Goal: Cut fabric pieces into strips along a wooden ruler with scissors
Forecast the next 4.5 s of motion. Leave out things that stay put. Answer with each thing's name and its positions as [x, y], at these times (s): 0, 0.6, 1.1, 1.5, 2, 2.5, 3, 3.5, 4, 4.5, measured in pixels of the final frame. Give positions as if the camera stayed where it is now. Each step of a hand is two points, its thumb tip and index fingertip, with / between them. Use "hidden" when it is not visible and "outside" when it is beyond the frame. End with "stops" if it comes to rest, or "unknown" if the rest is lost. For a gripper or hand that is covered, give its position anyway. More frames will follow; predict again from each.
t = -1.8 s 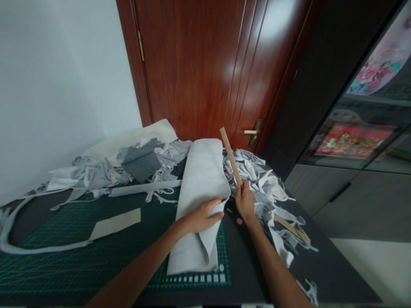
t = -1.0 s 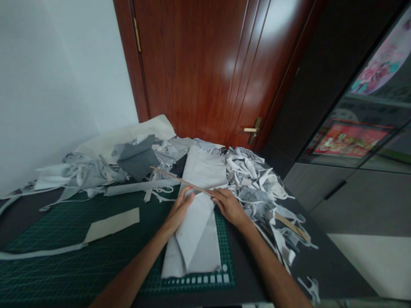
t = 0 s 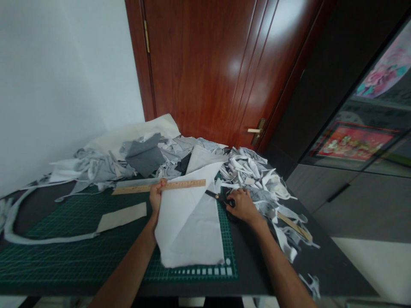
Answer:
wooden ruler: [163, 187] [161, 187] [185, 192] [189, 199] [177, 191] [196, 211] [186, 200] [181, 192] [176, 188] [179, 192]
large folded white fabric: [194, 208] [192, 208] [199, 206] [200, 204] [199, 209] [215, 216] [238, 175] [247, 178] stops
black-handled scissors: [222, 198] [255, 183] [257, 190] [260, 198] [260, 198] [260, 198] hidden hidden hidden hidden
right hand: [227, 203]/[227, 201] [256, 188]/[256, 186] [247, 187]/[249, 178] [227, 191]/[222, 193] [212, 202]/[213, 196] [214, 196]/[213, 192] [262, 160]/[260, 158] [244, 161]/[240, 162] [204, 150]/[207, 147] [205, 136]/[208, 136]

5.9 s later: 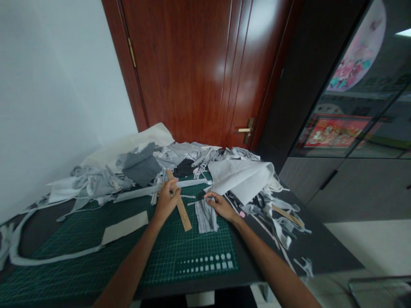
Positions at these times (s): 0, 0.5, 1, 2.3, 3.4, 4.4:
wooden ruler: [178, 198] [166, 199] stops
small grey ribbed fabric piece: [206, 216] [207, 218] [206, 217] [196, 211] [190, 209] [198, 214]
right hand: [204, 201]/[204, 200] [205, 202]/[203, 201] [203, 204]/[202, 197] [208, 200]/[205, 193] [198, 227]/[196, 236] [207, 218]/[204, 225]

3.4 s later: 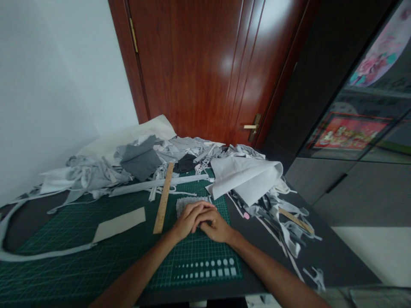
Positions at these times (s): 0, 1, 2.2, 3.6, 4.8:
small grey ribbed fabric piece: [191, 206] [200, 213] [197, 215] [196, 246] [200, 236]
left hand: [203, 203]/[213, 212] [196, 206]/[202, 202] [191, 201]/[195, 194] [187, 225]/[183, 226] [193, 241]/[200, 222]
right hand: [199, 227]/[196, 237] [209, 216]/[206, 224] [213, 201]/[210, 201] [204, 217]/[204, 216] [201, 221]/[196, 225]

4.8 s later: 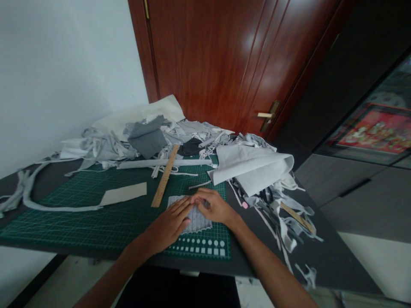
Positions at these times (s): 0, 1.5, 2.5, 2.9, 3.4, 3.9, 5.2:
wooden ruler: [166, 174] [159, 171] [188, 206] [194, 220] [194, 216] [193, 218] [192, 211]
left hand: [187, 220]/[196, 204] [151, 191]/[151, 188] [166, 206]/[173, 206] [166, 215]/[175, 212] [172, 216]/[177, 212] [173, 217]/[178, 214] [172, 213]/[178, 208]
right hand: [196, 202]/[191, 206] [201, 203]/[198, 208] [201, 211]/[194, 204] [204, 226]/[199, 211] [206, 222]/[200, 216] [206, 225]/[200, 218] unknown

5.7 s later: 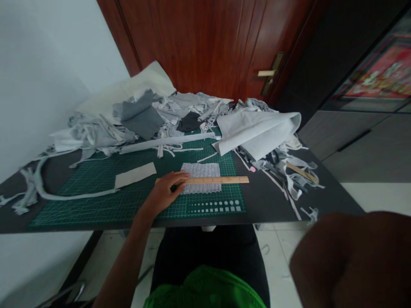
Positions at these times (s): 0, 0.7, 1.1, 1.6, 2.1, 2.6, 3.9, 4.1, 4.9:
wooden ruler: [203, 181] [203, 182] [208, 184] [207, 186] [209, 188] [208, 190] stops
left hand: [186, 185]/[191, 180] [187, 185]/[188, 182] [187, 185]/[189, 182] [181, 186]/[191, 184] [181, 184]/[190, 184] [183, 186]/[189, 189] [185, 190]/[190, 195] [184, 190]/[191, 193] [176, 191]/[187, 192]

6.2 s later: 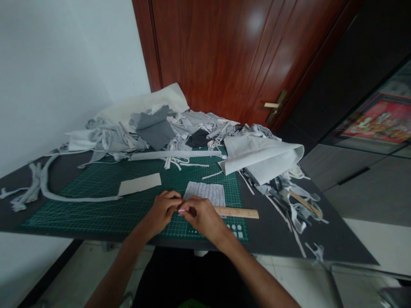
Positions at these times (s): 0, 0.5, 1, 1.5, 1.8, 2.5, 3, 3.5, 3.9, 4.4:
pink tailor's chalk: [182, 210] [179, 211] [183, 210] [193, 210] [203, 212] [185, 211] [187, 211] [206, 212] [217, 213] [233, 214]
left hand: [179, 203]/[183, 211] [181, 202]/[187, 200] [180, 203]/[183, 210] [178, 204]/[185, 209] [177, 204]/[184, 208] [178, 204]/[183, 210] [178, 204]/[184, 210] [177, 204]/[185, 208] stops
right hand: [181, 213]/[179, 215] [179, 213]/[178, 214] [185, 212]/[182, 213] [194, 213]/[190, 213] [205, 214]/[201, 214] [187, 213]/[185, 215] [189, 213]/[185, 214] [209, 215]/[204, 214] [220, 215]/[216, 215] [234, 216]/[231, 217]

